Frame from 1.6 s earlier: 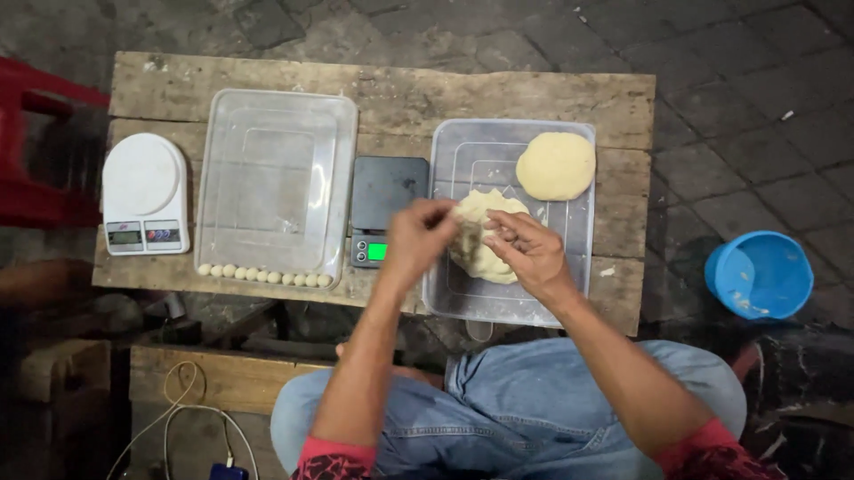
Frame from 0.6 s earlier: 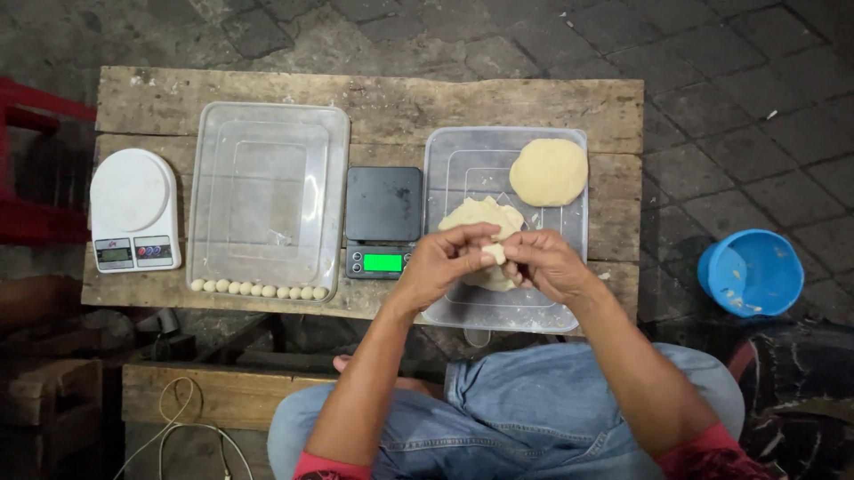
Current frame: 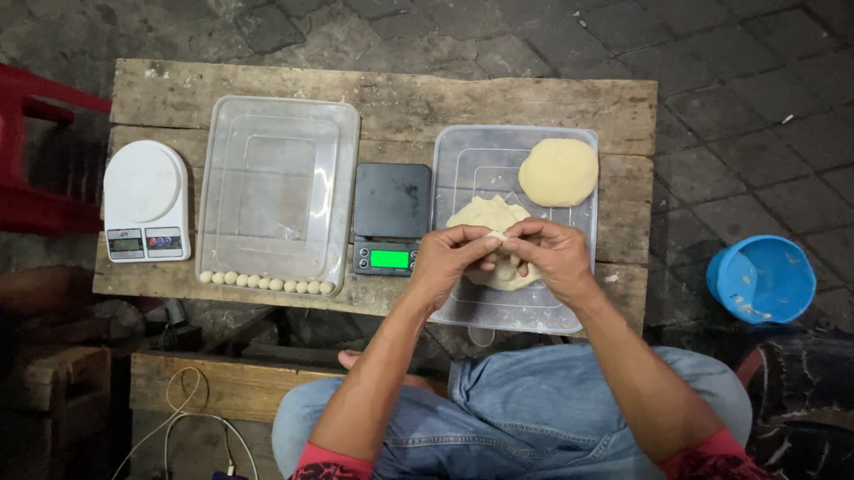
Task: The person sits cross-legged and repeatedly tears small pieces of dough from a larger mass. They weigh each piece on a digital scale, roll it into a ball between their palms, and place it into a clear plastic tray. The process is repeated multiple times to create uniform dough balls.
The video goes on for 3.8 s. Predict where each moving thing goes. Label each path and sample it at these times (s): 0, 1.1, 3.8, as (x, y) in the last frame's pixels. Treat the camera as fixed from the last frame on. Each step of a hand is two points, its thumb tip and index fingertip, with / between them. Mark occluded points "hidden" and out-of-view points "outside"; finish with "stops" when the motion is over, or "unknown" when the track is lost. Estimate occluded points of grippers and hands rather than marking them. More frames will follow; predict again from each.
left hand: (497, 241)/(496, 235) (496, 229)/(499, 251) (541, 273)/(556, 276)
right hand: (505, 244)/(507, 235) (503, 239)/(504, 225) (534, 252)/(543, 236)

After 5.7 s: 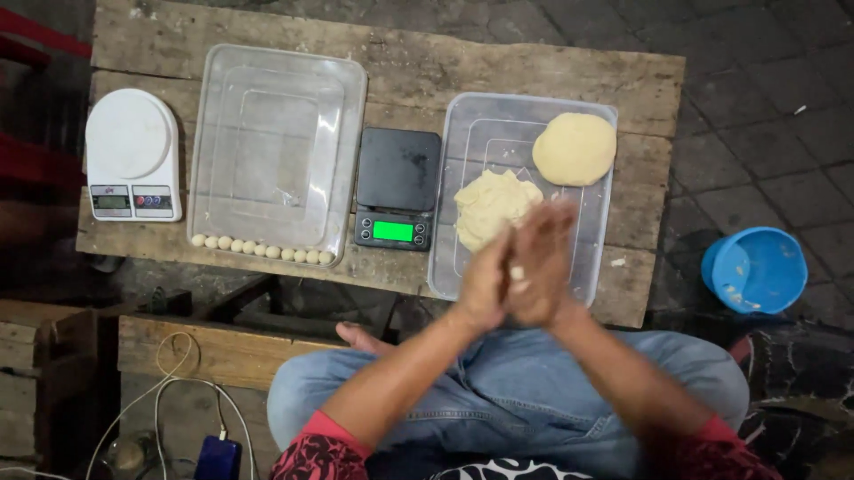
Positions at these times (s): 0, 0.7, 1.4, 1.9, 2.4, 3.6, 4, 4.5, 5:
small dough ball: (516, 273) (467, 237) (382, 246) (330, 251) hidden (329, 248) stops
small dough ball: hidden hidden hidden hidden hidden (543, 210) (550, 209) (575, 200) (491, 196)
left hand: (513, 231)/(540, 224) (489, 240)/(490, 230) (325, 244)/(337, 248) (309, 257)/(335, 245) (392, 223)/(391, 193) (501, 236)/(520, 208) (501, 236)/(519, 208) (518, 240)/(516, 205) (497, 205)/(487, 191)
right hand: (521, 262)/(542, 205) (570, 226)/(586, 161) (557, 205)/(561, 168) (558, 199)/(564, 169) (551, 204)/(554, 191) (536, 215)/(543, 198) (545, 209)/(555, 195) (584, 202)/(585, 183) (580, 202)/(541, 165)

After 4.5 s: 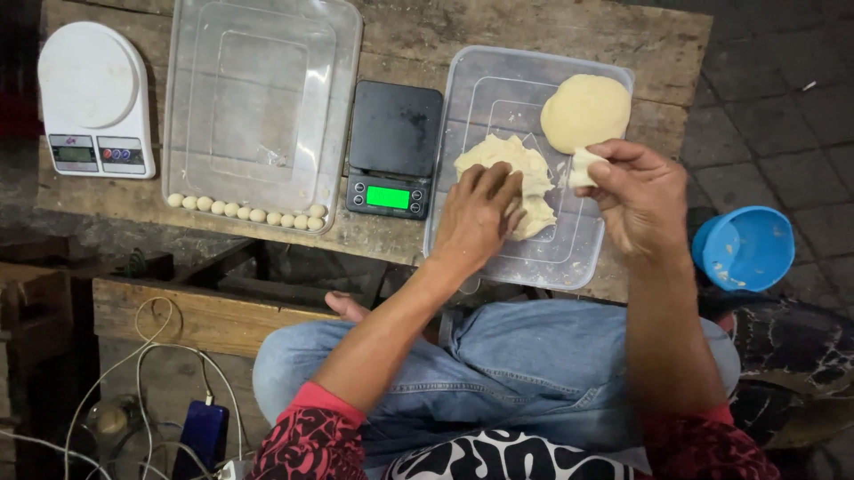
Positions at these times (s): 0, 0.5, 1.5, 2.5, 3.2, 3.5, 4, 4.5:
small dough ball: (584, 168) (495, 160) (481, 167) (397, 133) (397, 133) (397, 133) (405, 135) (516, 173)
left hand: (519, 209)/(520, 172) (501, 171)/(491, 155) (489, 168)/(485, 146) (339, 97)/(336, 104) (358, 111)/(351, 88) (379, 126)/(368, 103) (404, 141)/(396, 134) (507, 184)/(503, 166)
right hand: (593, 170)/(596, 150) (592, 170)/(550, 128) (576, 209)/(574, 128) (584, 158)/(588, 130) (569, 160)/(583, 134) (569, 161)/(578, 138) (553, 166)/(557, 150) (508, 190)/(522, 162)

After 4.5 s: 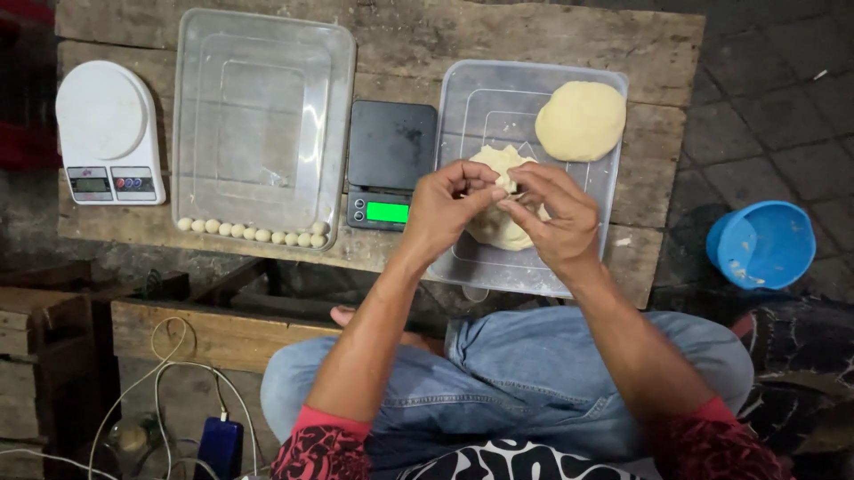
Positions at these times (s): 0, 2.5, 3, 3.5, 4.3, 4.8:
small dough ball: (506, 184) hidden hidden hidden (484, 479) (347, 455)
left hand: (500, 194)/(496, 176) (521, 211)/(557, 215) (529, 219)/(556, 212) (521, 372)/(529, 387) (503, 475)/(505, 452) (372, 442)/(366, 416)
right hand: (501, 200)/(512, 173) (513, 288)/(518, 219) (504, 276)/(509, 228) (506, 457)/(511, 382) outside outside

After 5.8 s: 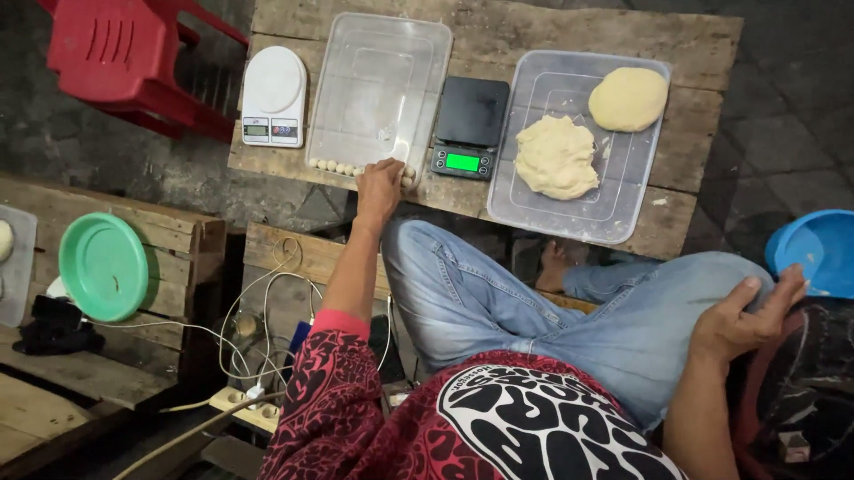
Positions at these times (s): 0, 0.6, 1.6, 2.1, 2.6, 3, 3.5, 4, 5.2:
small dough piece: hidden hidden hidden hidden (581, 214) (578, 234) (585, 246) (586, 258) (483, 124)
left hand: (394, 177)/(402, 162) (394, 197)/(407, 159) (532, 257)/(549, 230) (539, 249)/(549, 230) (543, 240)/(548, 229) (547, 242)/(548, 230) (539, 244)/(548, 230) (550, 242)/(554, 230) (476, 123)/(476, 121)
right hand: (759, 281)/(797, 269) (760, 277)/(803, 263) (571, 193)/(588, 178) (572, 201)/(586, 184) (577, 215)/(585, 206) (575, 235)/(582, 227) (584, 247)/(588, 239) (592, 263)/(592, 249) (624, 258)/(638, 234)

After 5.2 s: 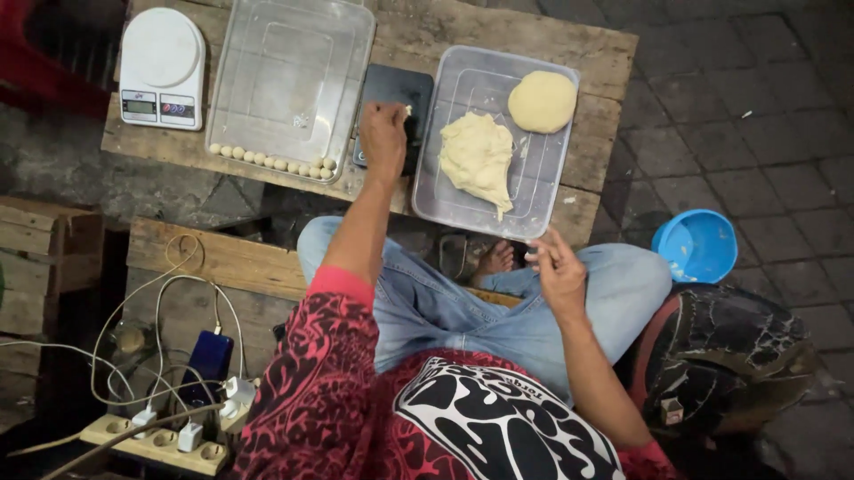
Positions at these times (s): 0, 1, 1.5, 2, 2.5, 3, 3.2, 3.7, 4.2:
small dough piece: (406, 112) (399, 109) (402, 105) (479, 211) (477, 220) (464, 214) (418, 145) (398, 111) (398, 111)
left hand: (399, 111)/(399, 108) (384, 172)/(383, 162) (403, 112)/(395, 108) (478, 212)/(478, 201) (477, 225)/(479, 215) (464, 221)/(465, 208) (424, 153)/(419, 138) (414, 146)/(394, 113) (487, 251)/(486, 244)
right hand: (541, 248)/(553, 226) (508, 239)/(510, 242) (510, 242)/(512, 245) (484, 214)/(492, 201) (487, 220)/(491, 211) (501, 217)/(503, 213) (505, 235)/(508, 231) (504, 249)/(506, 242) (491, 248)/(484, 248)

